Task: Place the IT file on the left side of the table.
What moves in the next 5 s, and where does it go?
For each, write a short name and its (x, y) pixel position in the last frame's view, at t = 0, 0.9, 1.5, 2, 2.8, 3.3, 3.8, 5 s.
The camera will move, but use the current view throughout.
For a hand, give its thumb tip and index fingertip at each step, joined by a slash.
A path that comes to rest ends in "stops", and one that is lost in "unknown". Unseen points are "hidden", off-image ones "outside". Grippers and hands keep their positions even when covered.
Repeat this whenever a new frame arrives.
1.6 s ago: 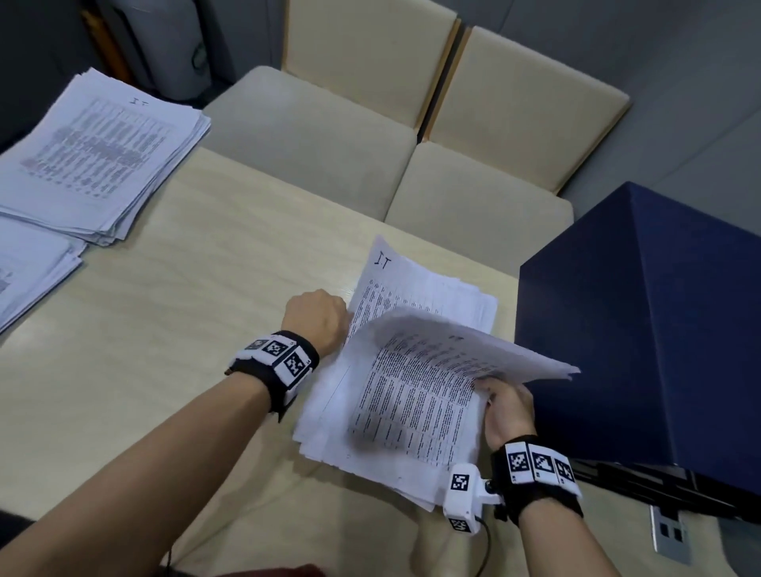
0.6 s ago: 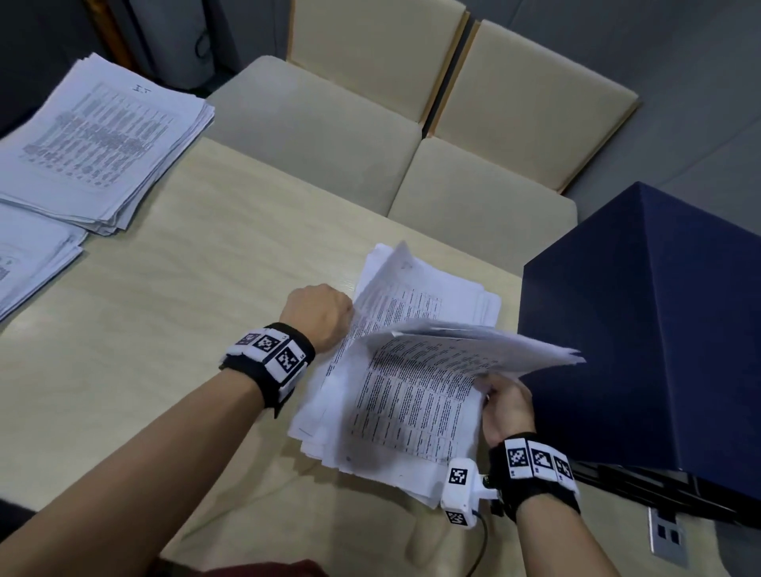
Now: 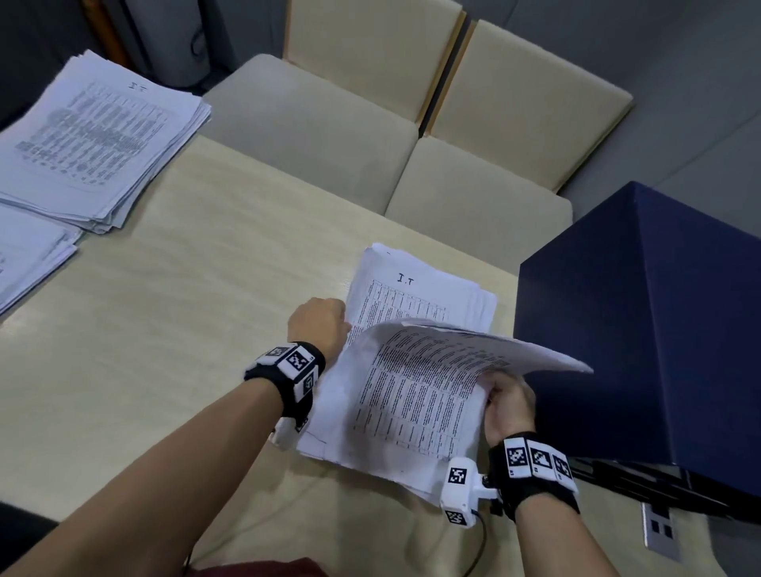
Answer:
left hand: (346, 322)/(334, 328) (349, 326)/(331, 326) (357, 331)/(373, 337) (348, 306)/(331, 313) (348, 311)/(332, 322) (350, 315)/(366, 310) (341, 303)/(334, 309) (375, 312)/(356, 324)

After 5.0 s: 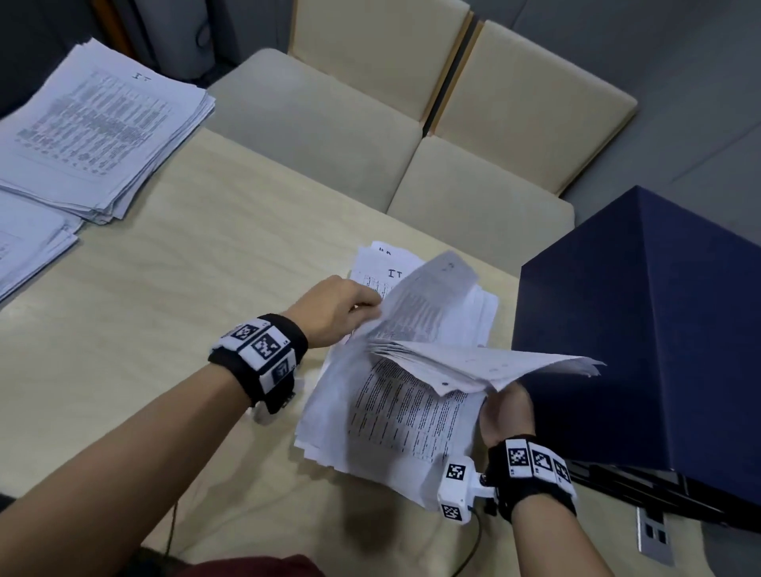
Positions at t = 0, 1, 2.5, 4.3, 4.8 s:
bunch of printed sheets marked IT: (416, 381) (419, 383) (415, 383) (417, 382) (469, 298)
left hand: (376, 310)/(357, 321) (369, 305)/(363, 320) (354, 310)/(339, 311) (352, 328)/(391, 314) (440, 259)/(433, 262)
right hand: (491, 383)/(489, 371) (481, 389)/(486, 385) (484, 383)/(486, 375) (488, 392)/(502, 382) (535, 308)/(529, 305)

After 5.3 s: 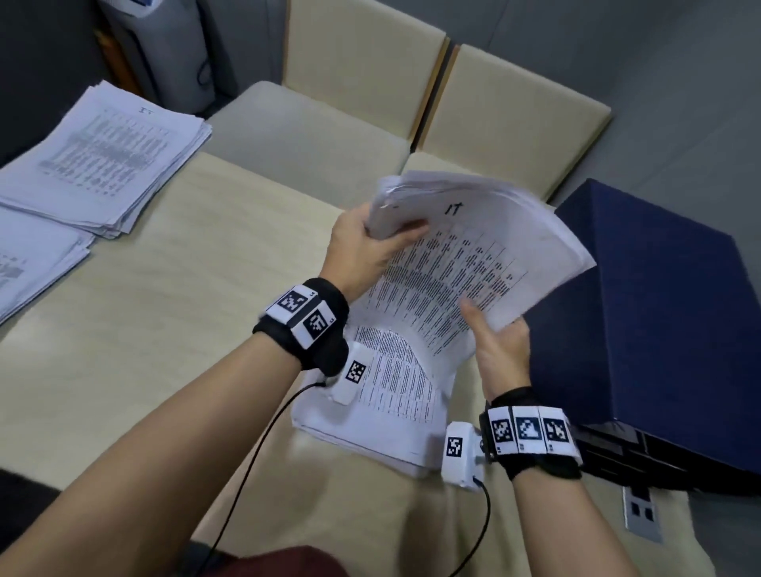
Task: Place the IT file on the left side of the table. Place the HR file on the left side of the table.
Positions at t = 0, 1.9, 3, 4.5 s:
bunch of printed sheets marked IT: (446, 271) (94, 155) stops
bunch of printed sheets marked HR: (386, 381) (386, 381) (403, 323) (400, 323)
left hand: (424, 230)/(414, 213) (170, 187)/(160, 175) (334, 297)/(330, 303) (343, 310)/(370, 299)
right hand: (465, 296)/(479, 292) (294, 302)/(288, 302) (472, 360)/(466, 370) (447, 356)/(453, 346)

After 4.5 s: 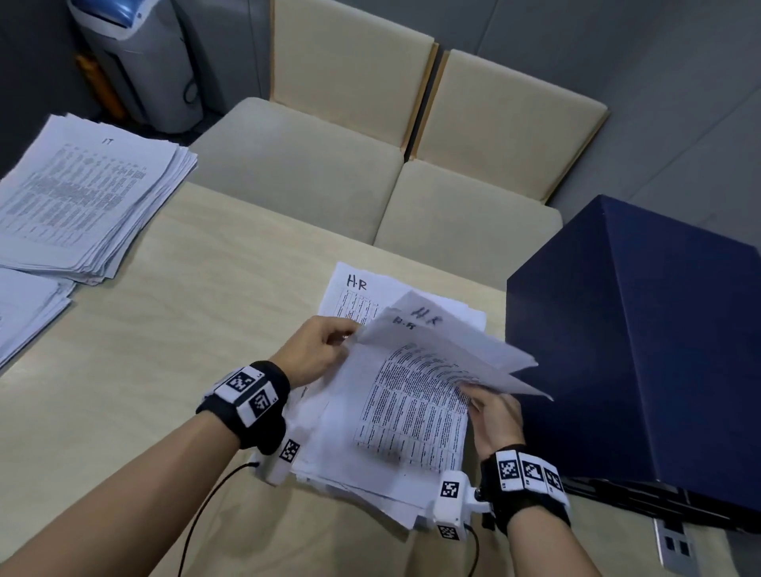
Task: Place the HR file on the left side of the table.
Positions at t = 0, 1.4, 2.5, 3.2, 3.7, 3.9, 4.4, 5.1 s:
bunch of printed sheets marked HR: (410, 399) (424, 382) (416, 391) (418, 403) (414, 386) (417, 386) (419, 384) (404, 386)
left hand: (345, 353)/(373, 340) (344, 302)/(336, 332) (337, 351)/(357, 351) (331, 333)/(305, 344) (354, 340)/(326, 348) (346, 326)/(343, 341) (325, 316)/(333, 327) (323, 333)/(332, 326)
right hand: (458, 392)/(464, 380) (464, 399)/(483, 378) (464, 395)/(471, 383) (467, 399)/(473, 387) (461, 393)/(465, 382) (460, 392)/(472, 381) (471, 404)/(487, 388) (448, 385)/(457, 365)

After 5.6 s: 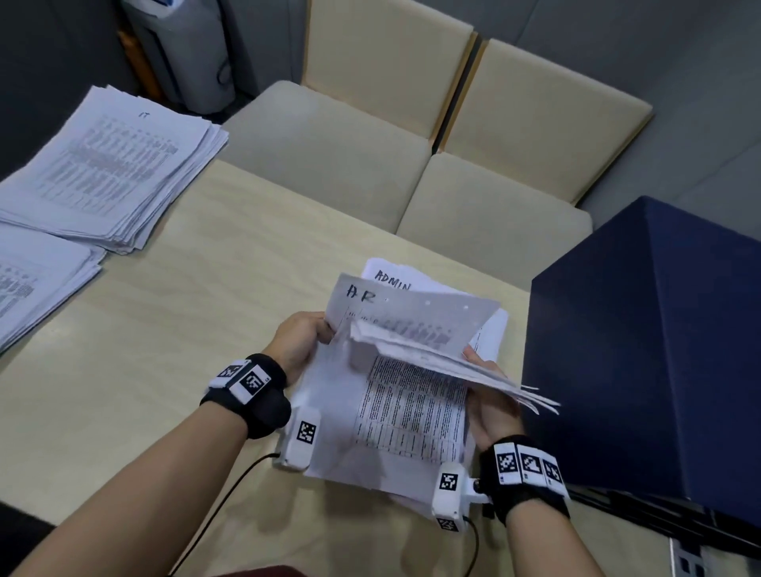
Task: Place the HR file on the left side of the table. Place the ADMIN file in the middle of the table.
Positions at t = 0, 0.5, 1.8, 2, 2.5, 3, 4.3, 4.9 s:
bunch of printed sheets marked HR: (414, 383) (424, 405) (366, 250) (252, 264) (61, 325) (33, 296) stops
bunch of printed sheets marked ADMIN: (410, 285) (410, 285) (410, 285) (410, 285) (410, 285) (410, 285) (426, 382) (412, 385)
left hand: (326, 347)/(338, 342) (337, 327)/(341, 320) (215, 304)/(212, 316) (44, 313)/(50, 323) outside (71, 276)/(72, 280) (352, 320)/(327, 338) (358, 331)/(354, 315)
right hand: (460, 352)/(458, 349) (475, 391)/(478, 383) (339, 268)/(353, 259) (278, 301)/(264, 318) (223, 372)/(231, 384) (285, 346)/(284, 351) (486, 410)/(485, 394) (461, 403)/(466, 392)

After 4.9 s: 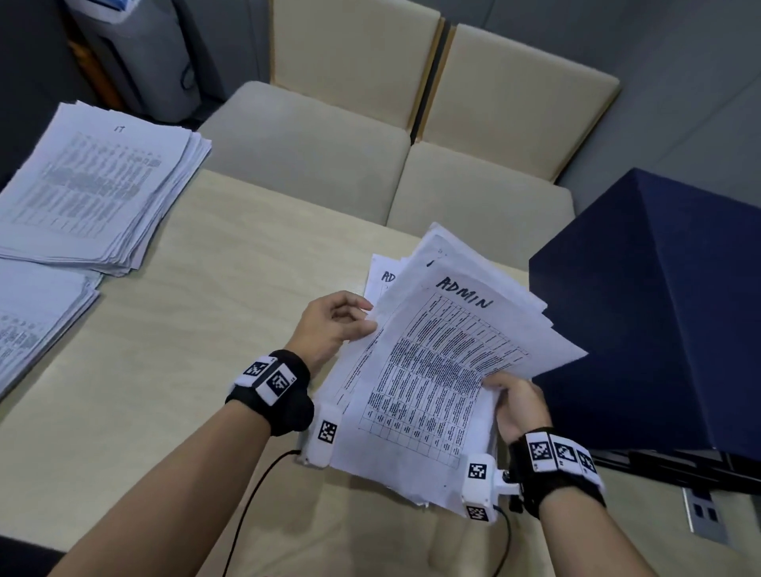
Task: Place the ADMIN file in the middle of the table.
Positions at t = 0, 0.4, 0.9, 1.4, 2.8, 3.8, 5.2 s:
bunch of printed sheets marked ADMIN: (434, 375) (436, 368) (436, 383) (439, 381) (441, 382) (457, 381) (327, 245)
left hand: (375, 329)/(369, 313) (352, 305)/(357, 307) (347, 313)/(357, 317) (368, 317)/(344, 320) (375, 318)/(361, 328) (389, 290)/(417, 312) (207, 316)/(217, 311)
right hand: (480, 386)/(483, 375) (492, 375)/(503, 358) (482, 375)/(491, 362) (492, 383)/(496, 376) (498, 383)/(505, 373) (512, 387)/(522, 369) (350, 308)/(362, 301)

